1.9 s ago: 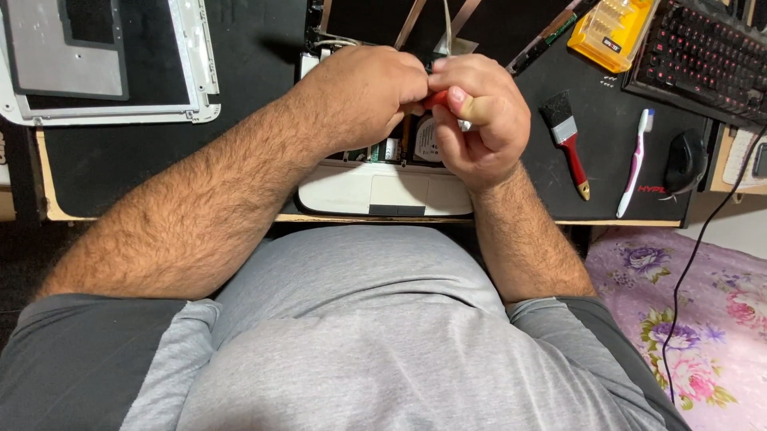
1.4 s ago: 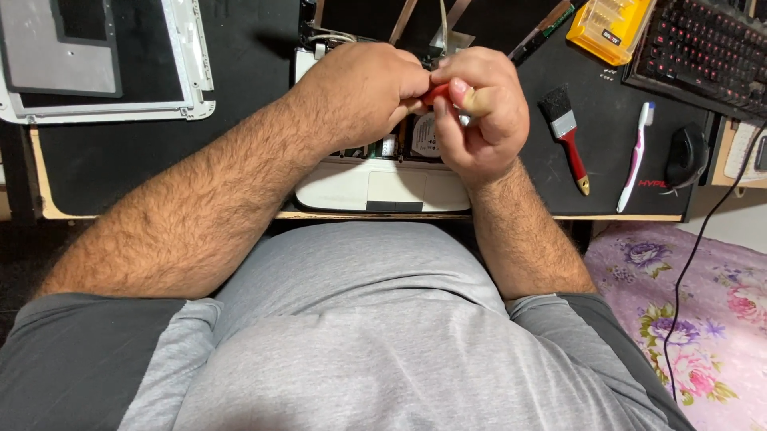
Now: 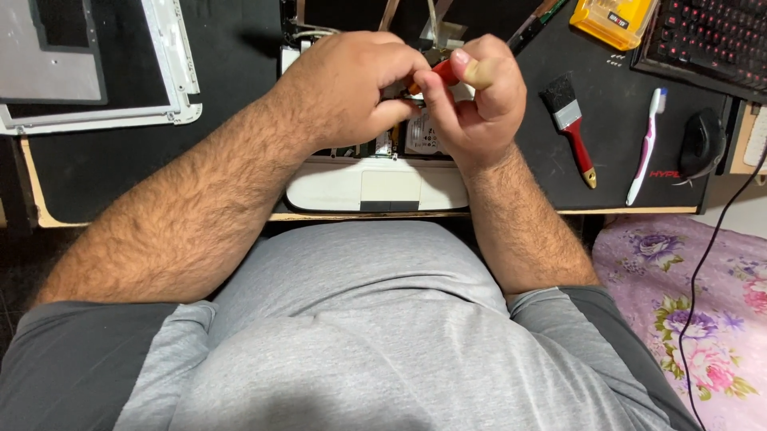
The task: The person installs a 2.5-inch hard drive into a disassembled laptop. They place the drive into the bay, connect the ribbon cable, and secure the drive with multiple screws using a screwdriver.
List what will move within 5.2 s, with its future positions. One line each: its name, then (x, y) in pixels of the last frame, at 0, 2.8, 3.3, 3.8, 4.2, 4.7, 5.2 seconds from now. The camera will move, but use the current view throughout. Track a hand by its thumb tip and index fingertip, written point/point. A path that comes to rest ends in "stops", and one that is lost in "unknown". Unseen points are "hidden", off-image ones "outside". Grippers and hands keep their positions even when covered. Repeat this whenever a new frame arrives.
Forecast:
red and orange screwdriver: (429, 79) hidden hidden (680, 10) (568, 54) stops
left hand: (414, 103)/(419, 82) (455, 134)/(444, 135) (456, 126)/(441, 124) (473, 121)/(476, 105) (480, 100)/(490, 69) (473, 77)/(474, 77) (472, 61)/(481, 59)
right hand: (424, 70)/(457, 69) (620, 56)/(639, 61) unknown

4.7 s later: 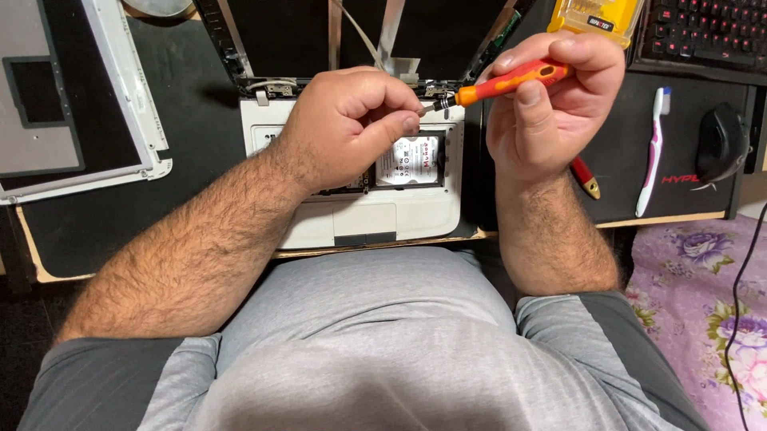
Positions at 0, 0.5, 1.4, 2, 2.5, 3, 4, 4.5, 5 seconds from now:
red and orange screwdriver: (494, 87) (495, 92) (492, 93) (489, 102) (478, 113) (430, 123) (371, 139) (372, 139) (364, 132)
tiny silver screw: (419, 114) (413, 105) (411, 93) (415, 104) (413, 112) (385, 129) hidden hidden hidden
left hand: (416, 116)/(417, 116) (410, 102)/(420, 98) (410, 101)/(417, 96) (411, 108)/(416, 107) (408, 110)/(416, 109) (350, 81)/(370, 75) (339, 56)/(368, 51) (358, 108)/(374, 107) (387, 139)/(354, 121)
right hand: (528, 86)/(562, 57) (532, 102)/(572, 73) (526, 109)/(568, 87) (525, 115)/(564, 92) (501, 132)/(537, 91) (441, 130)/(457, 101) (386, 144)/(375, 119) (381, 151)/(374, 129) (356, 143)/(355, 133)

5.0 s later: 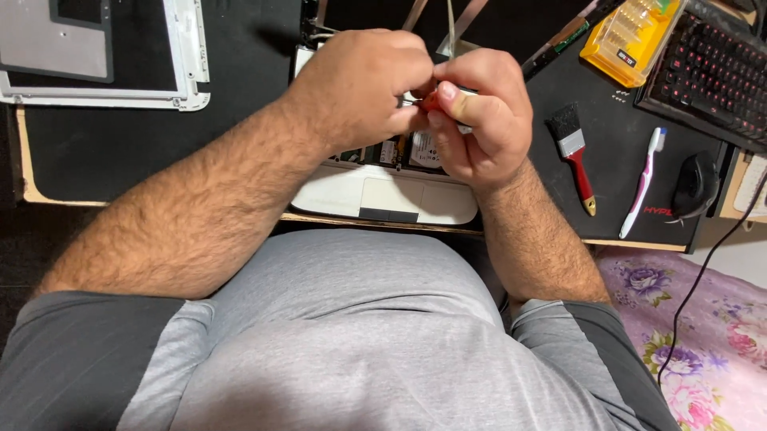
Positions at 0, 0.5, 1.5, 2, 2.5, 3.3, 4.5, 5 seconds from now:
left hand: (440, 117)/(411, 93) (430, 132)/(443, 91) (414, 99)/(403, 106) (424, 109)/(413, 110) (425, 105)/(426, 111) (436, 114)/(444, 91) (419, 104)/(433, 89) (403, 97)/(422, 87)
right hand: (437, 106)/(440, 95) (417, 113)/(449, 93) (429, 97)/(431, 90) (437, 103)/(447, 105) (442, 99)/(450, 96) (419, 100)/(460, 94) (418, 100)/(458, 93) (436, 94)/(461, 75)

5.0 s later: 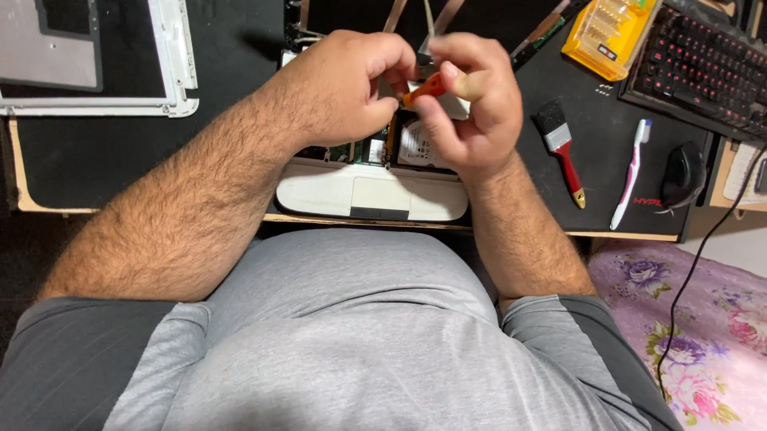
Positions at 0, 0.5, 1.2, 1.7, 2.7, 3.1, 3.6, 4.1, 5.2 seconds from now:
red and orange screwdriver: (422, 90) (422, 90) (411, 90) (415, 99) (535, 183) (537, 193) (692, 71) outside (573, 136)
left hand: (389, 97)/(407, 87) (382, 93)/(415, 84) (397, 99)/(413, 80) (399, 108)/(415, 92) (333, 207)/(316, 174) (355, 214)/(325, 172) (361, 223)/(311, 177) (351, 214)/(319, 171) (425, 213)/(429, 181)
right hand: (421, 94)/(442, 73) (417, 89)/(434, 74) (403, 88)/(423, 79) (408, 97)/(424, 86) (530, 186)/(544, 203) (531, 194)/(546, 207) (696, 68)/(715, 59) outside (617, 138)/(633, 119)

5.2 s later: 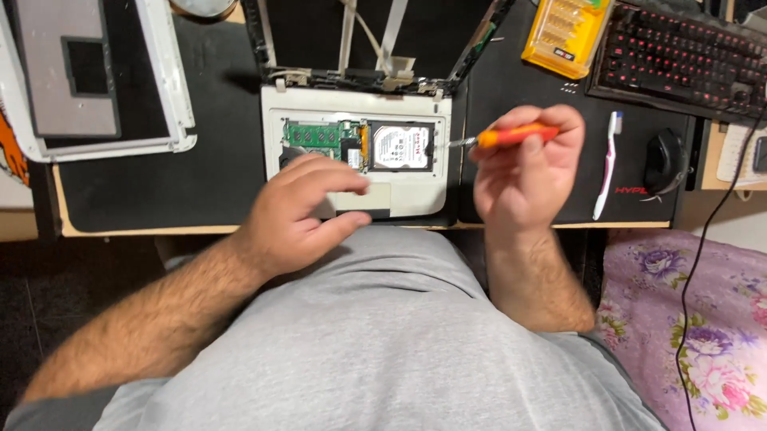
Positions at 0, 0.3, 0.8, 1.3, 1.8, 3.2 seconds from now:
red and orange screwdriver: (501, 138) (456, 179) (442, 182) (435, 175) (440, 174) (411, 166)
tiny silver screw: (439, 147) (395, 195) (388, 200) (384, 187) (380, 178) (370, 166)
left hand: (371, 213)/(370, 186) (394, 210)/(394, 179) (392, 201)/(392, 196) (383, 190)/(385, 186) (370, 177)/(372, 178) (320, 196)/(308, 183)
right hand: (534, 137)/(551, 119) (490, 176)/(503, 155) (471, 179)/(483, 158) (461, 173)/(476, 152) (467, 177)/(485, 158) (413, 177)/(433, 153)

